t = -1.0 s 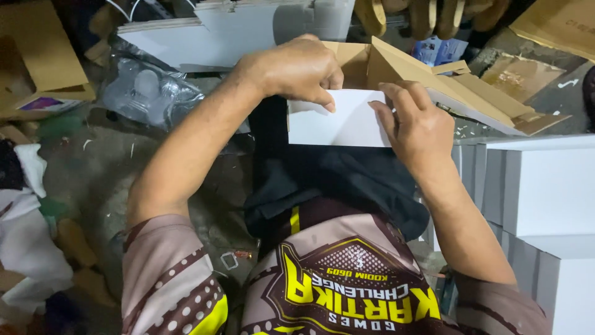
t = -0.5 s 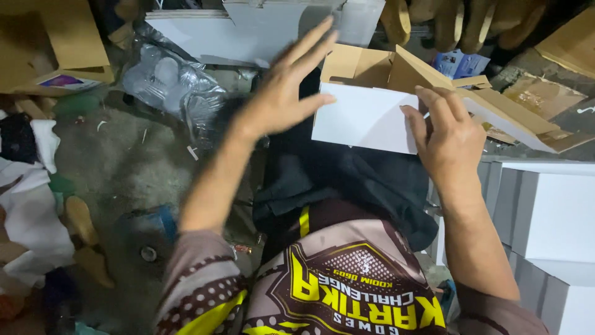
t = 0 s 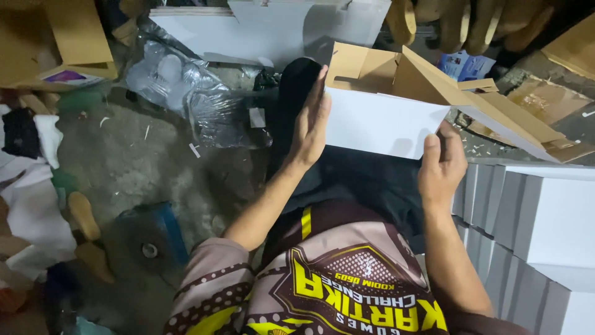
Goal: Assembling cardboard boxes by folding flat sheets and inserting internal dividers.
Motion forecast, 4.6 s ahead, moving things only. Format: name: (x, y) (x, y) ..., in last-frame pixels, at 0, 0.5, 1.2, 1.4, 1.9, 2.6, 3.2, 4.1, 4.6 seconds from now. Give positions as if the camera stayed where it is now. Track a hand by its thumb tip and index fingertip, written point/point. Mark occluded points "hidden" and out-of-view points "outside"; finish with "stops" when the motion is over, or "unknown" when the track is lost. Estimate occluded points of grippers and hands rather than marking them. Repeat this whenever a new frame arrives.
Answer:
white and brown cardboard box: (395, 98) (393, 98) (395, 100) (394, 94) (444, 92) (368, 97) (361, 99) stops
left hand: (324, 99)/(322, 68) (329, 119)/(324, 86) (290, 104)/(289, 76) (279, 91)/(278, 70) (288, 23)/(278, 5) (291, 119)/(289, 125) (405, 167)/(413, 150) (426, 178)/(433, 174) (429, 182)/(431, 175)
right hand: (434, 133)/(438, 121) (408, 136)/(425, 125) (364, 127)/(385, 84) (370, 131)/(391, 112) (427, 179)/(451, 170) (464, 134)/(459, 126) (434, 160)/(441, 164) (439, 166)/(450, 176) (441, 168)/(443, 160)

